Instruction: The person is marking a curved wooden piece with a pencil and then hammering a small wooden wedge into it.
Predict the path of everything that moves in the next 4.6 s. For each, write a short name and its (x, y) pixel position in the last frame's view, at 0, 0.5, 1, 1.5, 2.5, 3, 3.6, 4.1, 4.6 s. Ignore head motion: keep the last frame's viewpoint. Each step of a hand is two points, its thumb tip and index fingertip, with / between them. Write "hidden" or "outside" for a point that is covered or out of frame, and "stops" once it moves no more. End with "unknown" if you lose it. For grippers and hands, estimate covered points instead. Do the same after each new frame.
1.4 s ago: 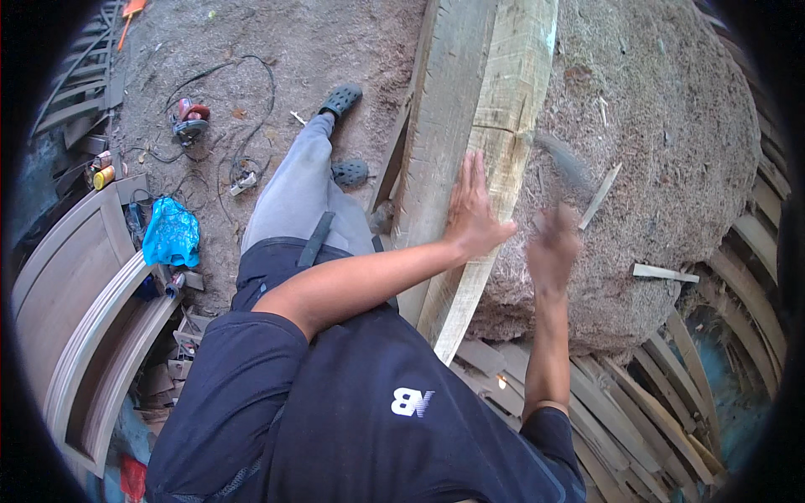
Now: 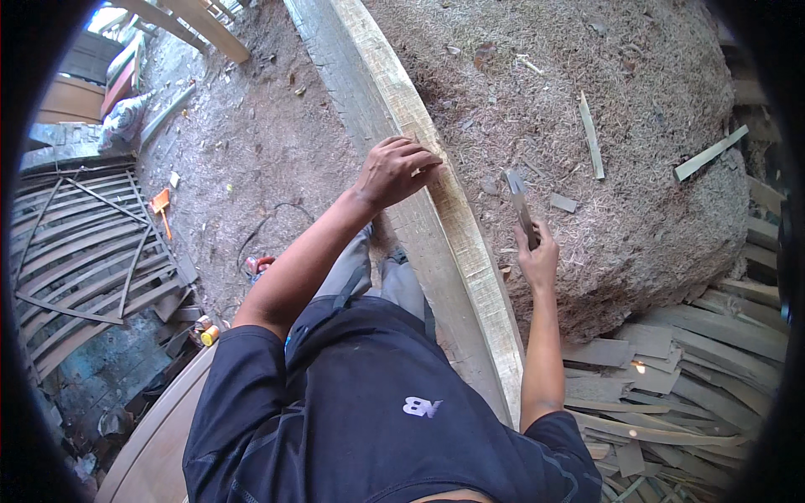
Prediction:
claw hammer with wooden handle: (522, 211) (493, 243) (496, 162) (533, 157) (534, 179) stops
long pale wooden plank: (435, 170) (435, 170) (435, 170) (435, 170) (406, 201) (428, 200) (425, 194) (407, 159) (407, 159)
left hand: (438, 176)/(438, 158) (479, 259)/(442, 210) (485, 253)/(440, 208) (467, 242)/(435, 212) (360, 126)/(391, 123) (382, 138)/(427, 118) (352, 136)/(421, 113) (339, 168)/(317, 123) (318, 345)/(304, 352)
right hand: (523, 227)/(528, 224) (515, 230)/(503, 209) (516, 176)/(511, 154) (528, 171)/(542, 159) (460, 323)/(490, 290) (442, 305)/(502, 269) (444, 302)/(489, 259) (438, 285)/(487, 247) (444, 259)/(485, 212)

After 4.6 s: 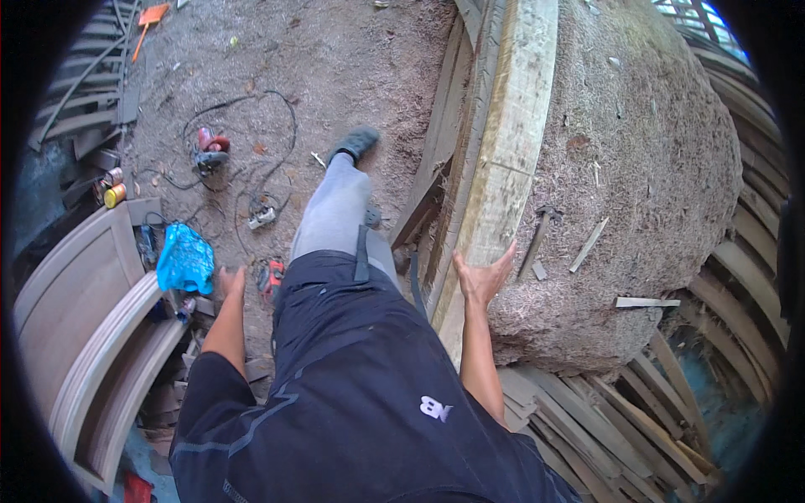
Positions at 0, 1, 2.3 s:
thin pointed wood strip: (589, 244) (589, 244) (603, 231)
left hand: (245, 264)/(222, 264) (483, 166)/(478, 152) (467, 122)/(462, 112)
right hand: (458, 256)/(518, 243) (464, 264)/(492, 250) (598, 234)/(603, 231)

